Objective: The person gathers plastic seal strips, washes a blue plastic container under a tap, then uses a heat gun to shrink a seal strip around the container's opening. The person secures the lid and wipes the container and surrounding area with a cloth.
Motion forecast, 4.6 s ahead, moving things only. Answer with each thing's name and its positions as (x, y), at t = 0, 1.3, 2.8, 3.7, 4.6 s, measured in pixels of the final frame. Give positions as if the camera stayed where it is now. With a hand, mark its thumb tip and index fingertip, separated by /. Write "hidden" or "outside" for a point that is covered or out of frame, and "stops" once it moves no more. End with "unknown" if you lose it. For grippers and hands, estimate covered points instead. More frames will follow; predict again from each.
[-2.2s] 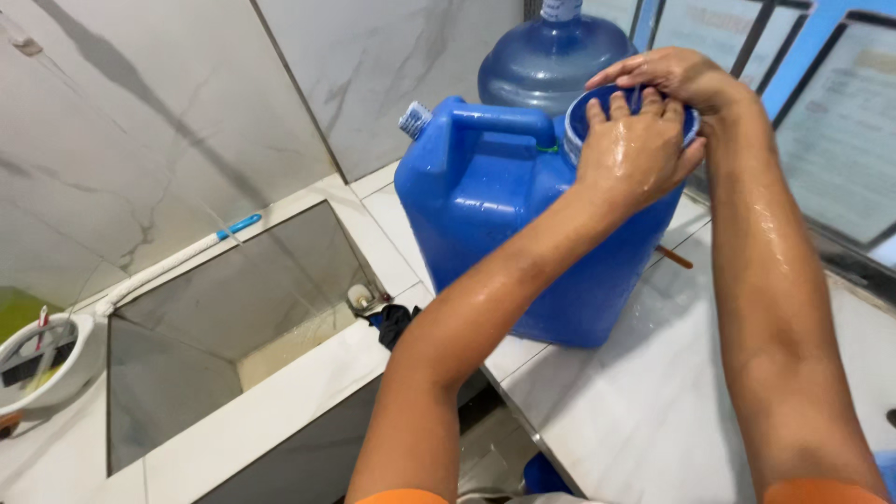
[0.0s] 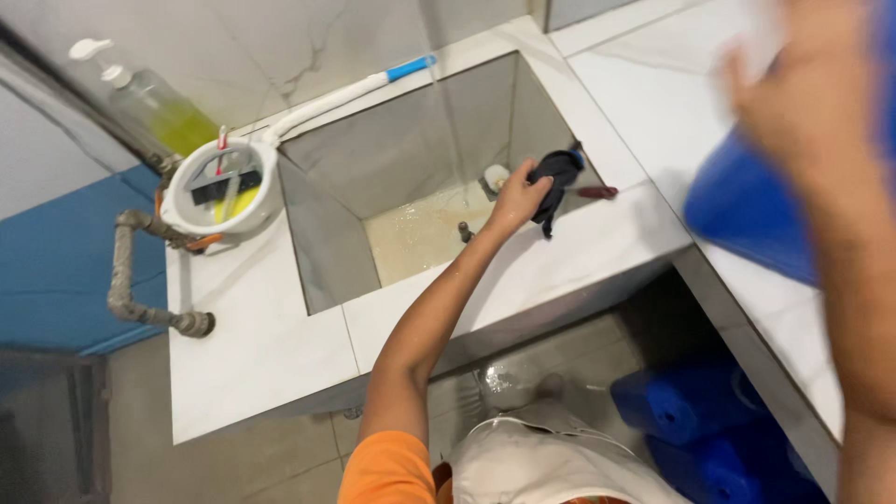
black cloth: (556, 179) (413, 184) (391, 244) (395, 246) (382, 198)
long metal brush with maroon grip: (546, 186) (529, 95) (388, 64) (397, 63) (397, 63)
white brush with blue handle: (347, 95) (347, 95) (347, 95) (400, 153) (226, 347)
left hand: (548, 178)/(543, 170) (393, 138)/(387, 149) (370, 206)/(372, 217) (375, 213)/(373, 217) (397, 160)/(394, 165)

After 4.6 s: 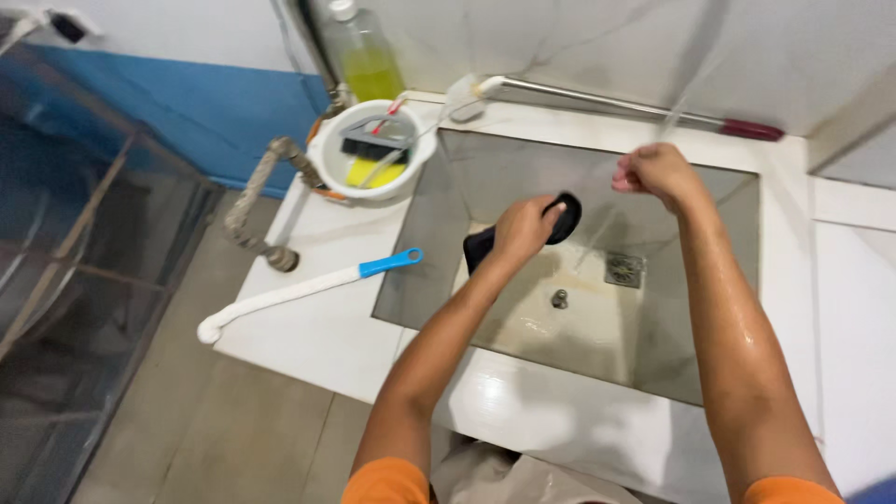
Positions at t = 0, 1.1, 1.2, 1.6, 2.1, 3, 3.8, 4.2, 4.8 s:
black cloth: (518, 235) (604, 223) (615, 225) (601, 250) (617, 369) outside outside outside outside
left hand: (557, 208)/(551, 208) (596, 195)/(613, 205) (617, 201)/(633, 212) (600, 255)/(611, 270) (648, 334)/(659, 353) outside outside outside outside
right hand: (615, 159)/(603, 165) (589, 231)/(611, 193) (604, 228)/(630, 198) (618, 238)/(598, 250) (671, 378)/(668, 373) unknown

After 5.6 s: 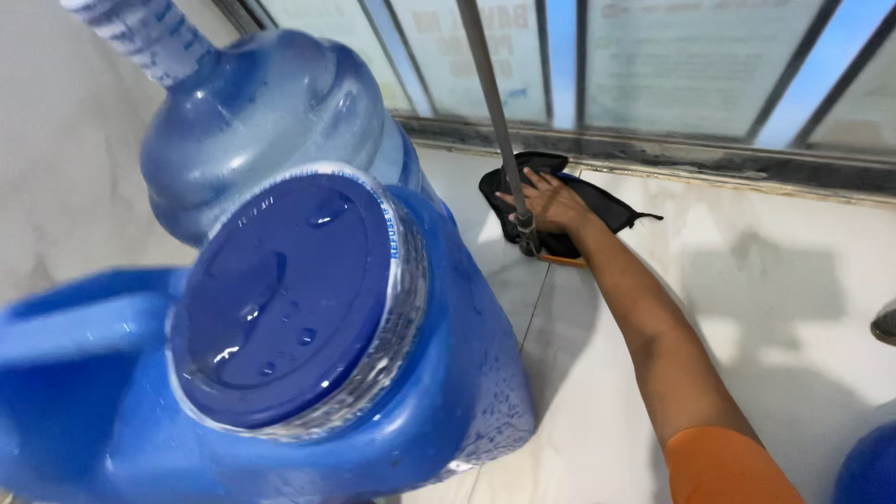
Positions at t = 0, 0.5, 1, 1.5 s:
black cloth: (563, 207) (576, 317) (584, 307) (564, 433)
left hand: (309, 434)/(246, 436) (320, 463)/(255, 452) (326, 420)/(265, 416) outside
right hand: (505, 218)/(494, 187) (513, 304)/(514, 270) (532, 338)/(521, 304) (506, 438)/(521, 394)

